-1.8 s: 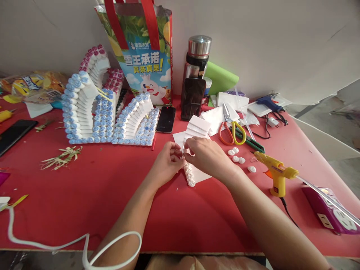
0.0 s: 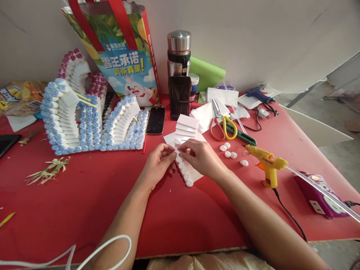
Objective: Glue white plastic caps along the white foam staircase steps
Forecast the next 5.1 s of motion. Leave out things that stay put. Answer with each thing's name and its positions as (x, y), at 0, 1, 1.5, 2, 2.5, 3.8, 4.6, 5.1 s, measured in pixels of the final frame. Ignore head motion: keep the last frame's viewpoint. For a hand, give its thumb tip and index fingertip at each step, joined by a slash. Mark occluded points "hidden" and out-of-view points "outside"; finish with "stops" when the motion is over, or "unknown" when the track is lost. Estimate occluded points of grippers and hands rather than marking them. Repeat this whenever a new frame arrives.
yellow hot glue gun: (269, 163) (269, 163) (269, 163) (269, 163) (269, 163) (267, 159) (262, 150) (262, 151)
white foam staircase: (186, 148) (187, 148) (190, 147) (189, 144) (190, 139) stops
white plastic cap: (234, 155) (234, 155) (234, 155) (234, 155) (234, 155) hidden (237, 152) (231, 147)
left hand: (179, 152)/(174, 153) (177, 148)/(173, 152) (184, 151)/(175, 148) (183, 148)/(172, 144) unknown
right hand: (183, 153)/(179, 152) (195, 146)/(188, 145) (212, 162)/(206, 163) (224, 181)/(219, 183) (242, 180)/(258, 197) (282, 175)/(287, 175) (256, 152)/(265, 164) (258, 151)/(262, 165)

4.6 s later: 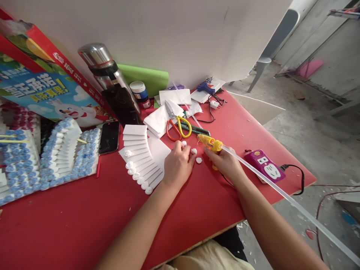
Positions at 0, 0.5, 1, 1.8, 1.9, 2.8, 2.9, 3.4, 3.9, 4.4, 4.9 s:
yellow hot glue gun: (212, 144) (213, 144) (218, 139) (215, 136) (216, 136) (217, 136) (217, 136) (217, 136) (186, 143) (152, 163) (152, 165)
white plastic cap: (193, 151) (179, 151) (156, 155) (195, 146) stops
white plastic cap: (184, 143) (184, 143) (184, 143) hidden hidden (188, 143) (188, 143) (188, 144) (102, 154) (124, 161) (125, 162)
left hand: (194, 153)/(191, 153) (183, 154)/(182, 149) (156, 158)/(158, 149) (193, 147)/(195, 149) (191, 145)/(192, 146) (186, 143)/(193, 137) (186, 144)/(194, 136) (188, 144)/(194, 139) (103, 160)/(101, 151) (120, 165)/(122, 157) (121, 165)/(122, 158)
right hand: (205, 148)/(215, 157) (207, 147)/(214, 158) (208, 142)/(207, 152) (207, 138)/(206, 148) (207, 138)/(206, 147) (208, 138)/(207, 148) (208, 138)/(206, 148) (209, 138)/(207, 148) (177, 150)/(178, 160) (146, 171)/(154, 185) (146, 173)/(157, 187)

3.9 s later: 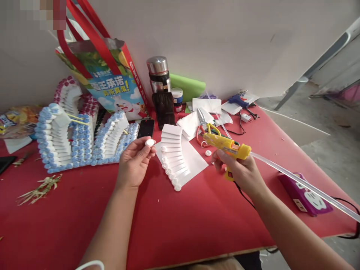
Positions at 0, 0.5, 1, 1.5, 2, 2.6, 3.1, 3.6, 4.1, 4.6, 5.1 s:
yellow hot glue gun: (228, 146) (194, 158) (193, 159) (194, 160) (195, 160) (254, 156) (253, 162) (254, 163) (253, 167) stops
white plastic cap: (150, 143) (162, 152) (163, 153) (163, 152) (162, 153) (158, 149) (158, 149) (159, 153) (160, 157) stops
left hand: (153, 147)/(150, 140) (162, 155)/(162, 148) (163, 155)/(164, 149) (163, 155)/(162, 149) (162, 155)/(162, 149) (158, 152)/(157, 145) (158, 154)/(157, 145) (162, 158)/(160, 148) (164, 163)/(162, 145) (162, 164)/(165, 144) (157, 161)/(159, 142)
right hand: (219, 151)/(214, 161) (189, 164)/(192, 179) (188, 166)/(193, 182) (188, 166)/(195, 185) (188, 168)/(196, 185) (243, 159)/(240, 164) (245, 165)/(254, 176) (246, 175)/(256, 176) (241, 213)/(243, 202) (165, 159)/(167, 156) (165, 156)/(170, 154)

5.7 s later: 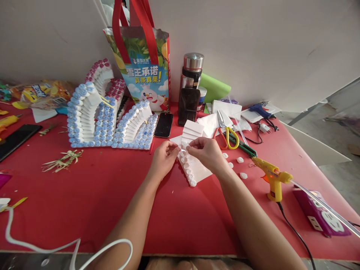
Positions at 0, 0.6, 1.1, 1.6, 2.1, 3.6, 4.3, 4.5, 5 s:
white plastic cap: (182, 151) (185, 152) (186, 152) (186, 153) (187, 152) (187, 153) (187, 155) stops
left hand: (181, 147)/(179, 147) (188, 153)/(182, 152) (187, 154)/(183, 151) (189, 151)/(183, 151) (190, 152)/(183, 152) (188, 153)/(183, 152) stops
right hand: (188, 149)/(190, 149) (190, 147)/(192, 148) (191, 153)/(193, 153) (188, 153)/(190, 154) (190, 155)/(191, 154) (201, 157)/(199, 154) (189, 166)/(190, 162) (189, 165)/(191, 162) (191, 162)/(191, 160)

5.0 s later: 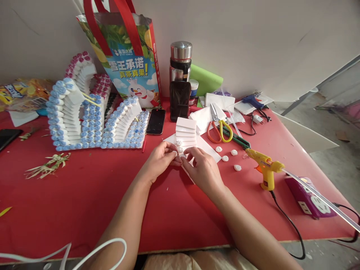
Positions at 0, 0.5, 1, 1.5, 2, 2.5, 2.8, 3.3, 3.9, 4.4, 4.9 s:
white plastic cap: (181, 153) (183, 156) (183, 155) (183, 155) (183, 155) (184, 155) (183, 155) (183, 154) (176, 153) (175, 149) (175, 152)
left hand: (180, 152)/(177, 149) (181, 153)/(178, 150) (183, 154)/(179, 150) (184, 150)/(179, 150) (185, 148)/(183, 147) (187, 148)/(182, 150) (186, 148)/(181, 150) (187, 148)/(181, 151) (189, 155)/(183, 148) (187, 151)/(182, 143) (180, 146)/(178, 146)
right hand: (184, 158)/(184, 156) (183, 160)/(185, 157) (183, 159)/(186, 158) (184, 160)/(186, 156) (184, 159)/(187, 159) (184, 158)/(187, 160) (184, 158)/(187, 159) (184, 159)/(186, 159) (204, 147)/(203, 148) (200, 148)/(198, 151) (201, 147)/(200, 148)

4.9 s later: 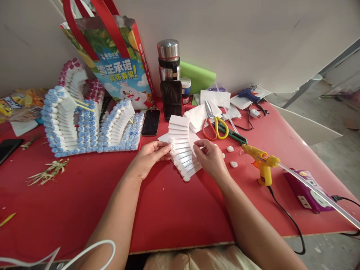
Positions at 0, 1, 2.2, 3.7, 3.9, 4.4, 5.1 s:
white plastic cap: (167, 153) (166, 162) (190, 150) (174, 159) stops
left hand: (172, 147)/(171, 146) (170, 164)/(164, 151) (165, 167)/(163, 165) (175, 165)/(176, 166) (174, 164)/(173, 164) (175, 151)/(170, 154) (175, 151)/(169, 152)
right hand: (195, 146)/(194, 147) (176, 169)/(173, 165) (189, 156)/(192, 151) (179, 162)/(177, 161) stops

